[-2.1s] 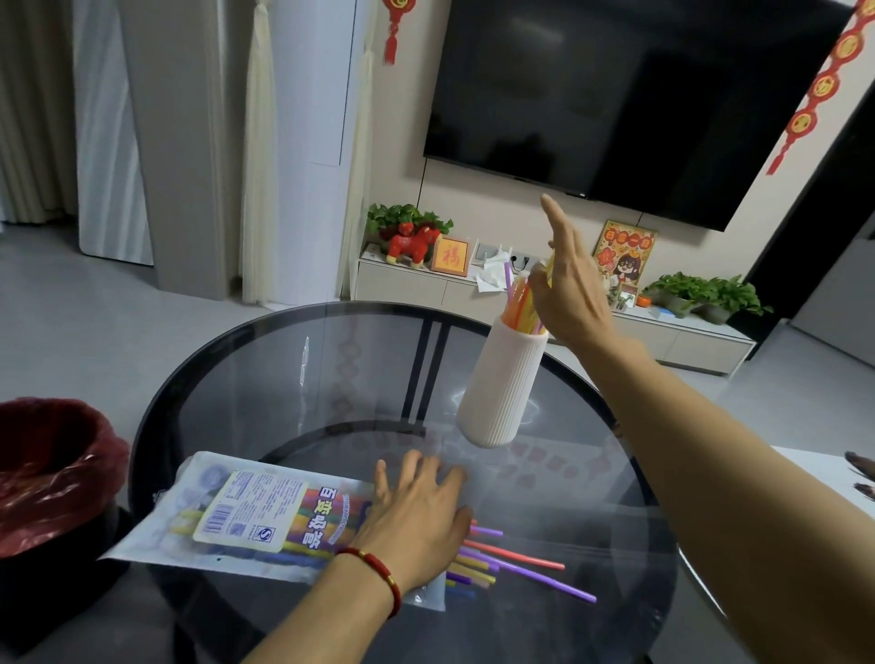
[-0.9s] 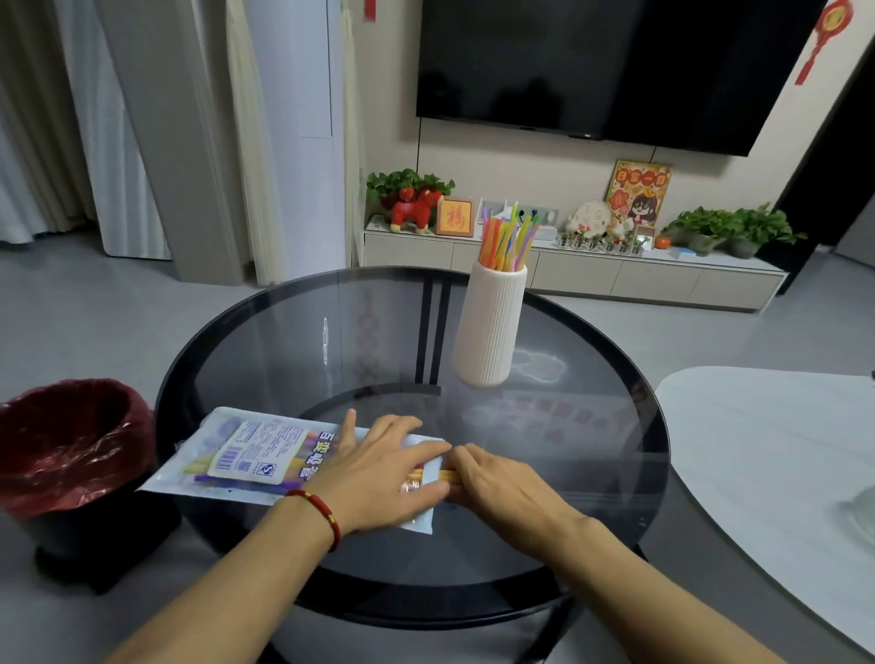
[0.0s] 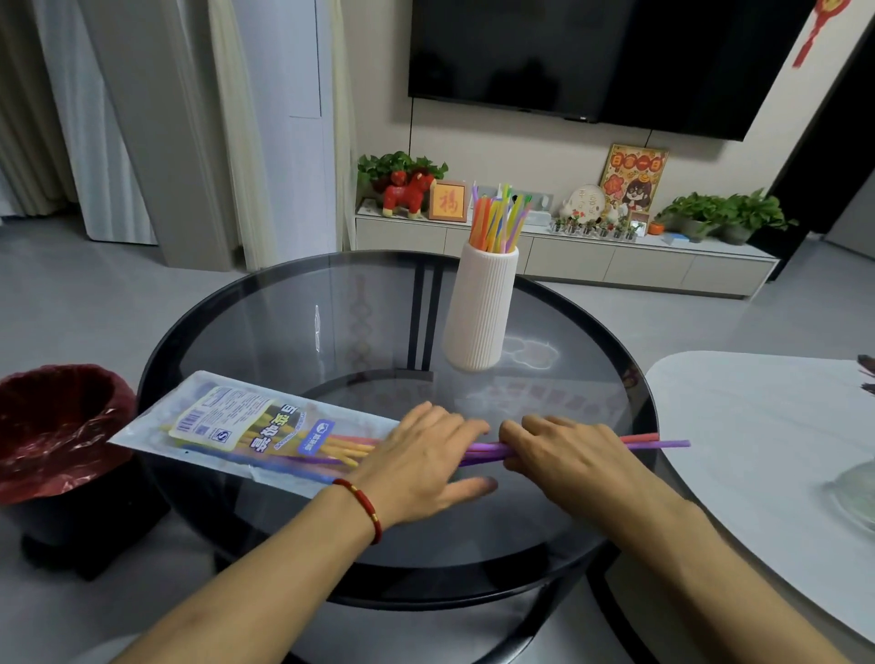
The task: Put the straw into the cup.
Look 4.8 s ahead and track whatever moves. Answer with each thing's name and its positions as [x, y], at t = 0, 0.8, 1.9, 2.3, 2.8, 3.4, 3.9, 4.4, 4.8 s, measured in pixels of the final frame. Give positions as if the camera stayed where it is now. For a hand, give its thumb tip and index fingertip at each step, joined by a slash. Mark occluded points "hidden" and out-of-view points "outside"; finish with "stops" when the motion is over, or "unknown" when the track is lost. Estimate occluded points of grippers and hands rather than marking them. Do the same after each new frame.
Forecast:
clear plastic straw package: [273, 433] [268, 451] [254, 451] stops
bunch of purple and red straws: [495, 450] [520, 409] [556, 234] [541, 266] [523, 308] [548, 321] [606, 125] [580, 134] [535, 168]
left hand: [494, 475]/[485, 430] [503, 429]/[502, 350] [475, 403]/[463, 430] [483, 426]/[453, 449] [450, 418]/[448, 418] [444, 418]/[442, 413] [436, 411]/[436, 404] stops
right hand: [496, 451]/[507, 436] [512, 392]/[498, 427] [506, 257]/[508, 291] [504, 287]/[499, 324] [490, 337]/[497, 360] [499, 367]/[504, 389] [515, 184]/[509, 215] [512, 200]/[507, 226] [497, 205]/[503, 216]

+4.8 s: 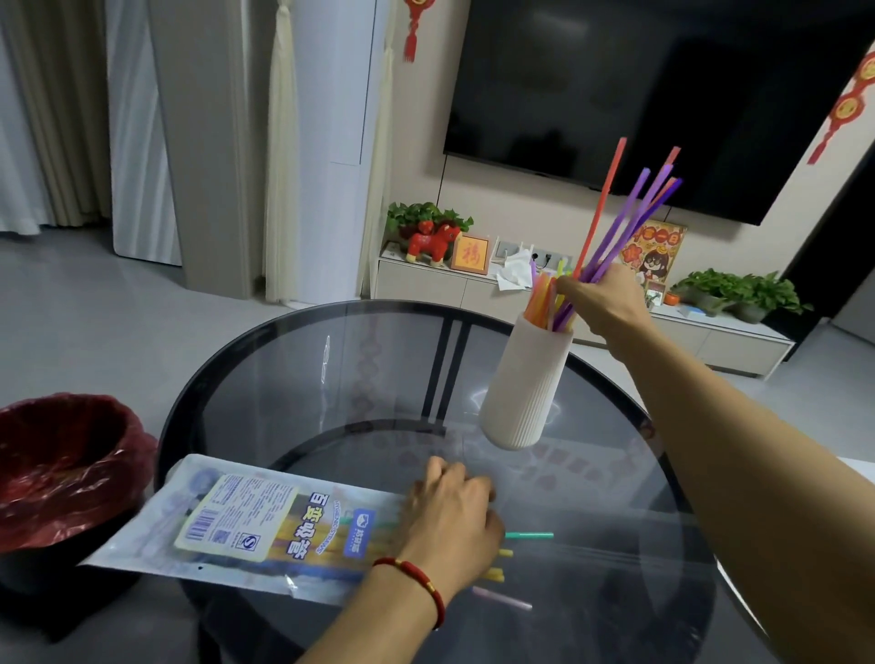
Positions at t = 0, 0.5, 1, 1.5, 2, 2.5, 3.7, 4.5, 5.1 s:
clear plastic straw package: [276, 528] [276, 528] [276, 528] [276, 528] [280, 524] [271, 526] [293, 570] [293, 540] [293, 540]
bunch of purple and red straws: [604, 253] [573, 291] [548, 320] [563, 307] stops
bunch of yellow, green and blue straws: [489, 568] [489, 568] [489, 568] [489, 568] [450, 581] [482, 564] [585, 522] [649, 428] [649, 444]
left hand: [490, 500]/[489, 487] [487, 499]/[488, 486] [484, 496]/[484, 478] [456, 639]/[444, 488] outside/[415, 491] [382, 590]/[438, 492] [511, 546]/[496, 537] [490, 563]/[475, 544] [497, 557]/[491, 545]
right hand: [559, 284]/[567, 296] [560, 266]/[592, 233] [555, 263]/[551, 281] [538, 355]/[536, 343] [448, 587]/[456, 520] [478, 554]/[503, 551] [544, 497]/[539, 520] [605, 421]/[606, 452] [597, 448]/[585, 479]

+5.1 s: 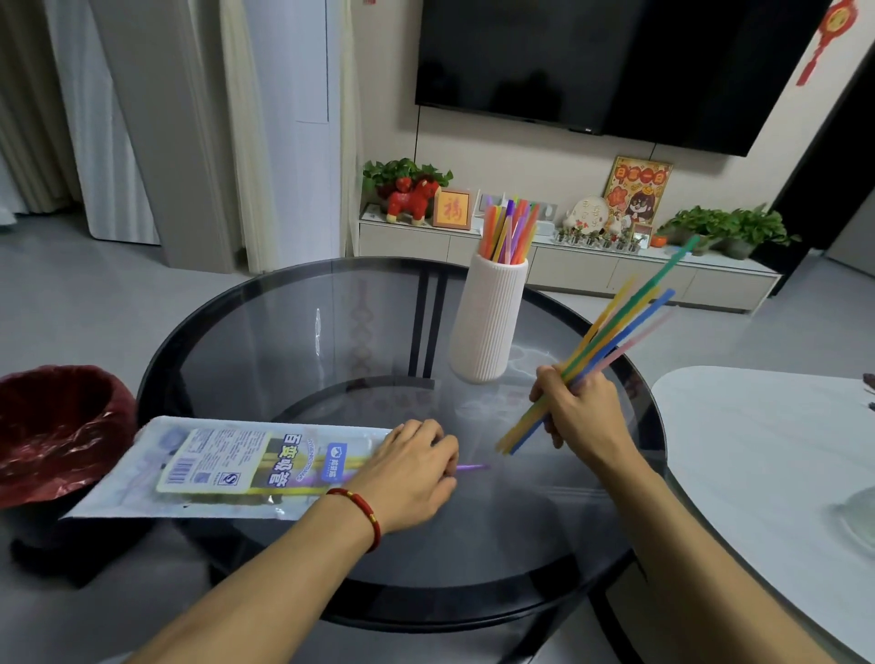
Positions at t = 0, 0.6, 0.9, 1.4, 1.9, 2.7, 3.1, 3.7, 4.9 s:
clear plastic straw package: [254, 470] [254, 470] [254, 470] [254, 470] [254, 470] [254, 470] [254, 470] [278, 464] [277, 442]
bunch of yellow, green and blue straws: [588, 356] [652, 158] [570, 155] [551, 176] [537, 189] [514, 228] [501, 248] [513, 238] [513, 238]
bunch of yellow and purple straws: [317, 489] [317, 489] [317, 489] [317, 489] [317, 489] [317, 489] [317, 489] [317, 489] [572, 430]
left hand: [456, 470]/[451, 462] [448, 426]/[452, 408] [445, 423]/[451, 399] [442, 424]/[450, 399] [443, 426]/[451, 400] [442, 426]/[454, 399] [446, 442]/[439, 395] [391, 500]/[404, 402] [412, 498]/[426, 396]
right hand: [547, 368]/[537, 398] [586, 186]/[567, 203] [534, 196]/[532, 225] [518, 206]/[527, 232] [512, 205]/[514, 244] [515, 173]/[565, 99] [503, 201]/[502, 204] [494, 409]/[482, 413] [595, 396]/[581, 402]

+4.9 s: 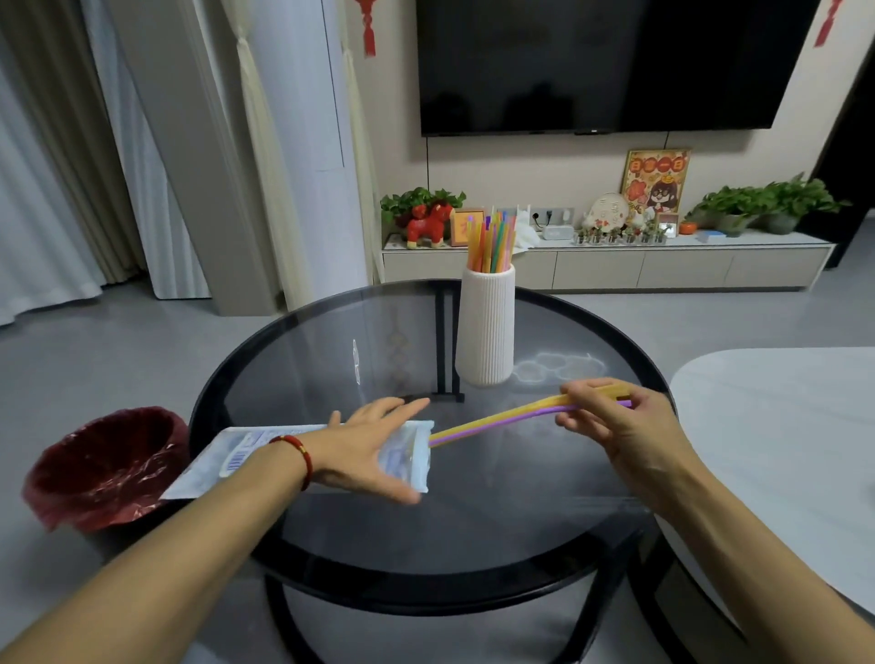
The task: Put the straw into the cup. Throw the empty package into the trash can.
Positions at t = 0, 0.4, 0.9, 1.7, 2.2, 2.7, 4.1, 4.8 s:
clear plastic straw package: [304, 456] [297, 479] [297, 479] [297, 479] [297, 479] [297, 479] [303, 428] [117, 461]
bunch of yellow and purple straws: [526, 412] [537, 383] [509, 361] [499, 188] [494, 217] [467, 247] [482, 249] hidden
left hand: [416, 494]/[426, 401] [470, 453]/[462, 458] [454, 450]/[450, 433] [445, 436]/[439, 422] [445, 438]/[440, 419] [430, 439]/[426, 411] [370, 478]/[382, 398] [33, 471]/[50, 450]
right hand: [571, 384]/[562, 392] [517, 390]/[510, 392] [499, 377]/[502, 397] [502, 203]/[501, 227] [487, 217]/[519, 238] [478, 232]/[490, 217] [382, 442]/[376, 449] [105, 460]/[110, 458]

